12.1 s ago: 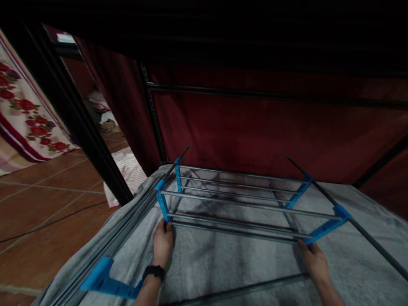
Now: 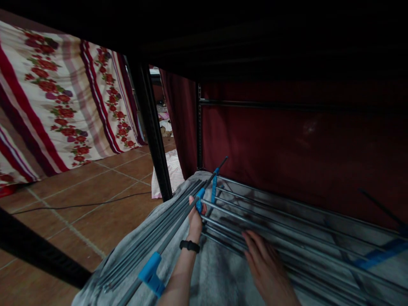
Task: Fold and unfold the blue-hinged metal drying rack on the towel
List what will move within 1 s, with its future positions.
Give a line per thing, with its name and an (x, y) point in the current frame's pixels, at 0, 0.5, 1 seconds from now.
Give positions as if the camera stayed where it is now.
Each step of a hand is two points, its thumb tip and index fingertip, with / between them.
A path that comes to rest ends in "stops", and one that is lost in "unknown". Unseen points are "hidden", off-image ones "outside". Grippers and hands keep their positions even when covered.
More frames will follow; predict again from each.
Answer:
left hand: (192, 193)/(202, 210) (195, 192)/(198, 202) (197, 192)/(204, 208)
right hand: (251, 254)/(241, 236) (207, 217)/(201, 209) (209, 219)/(198, 209)

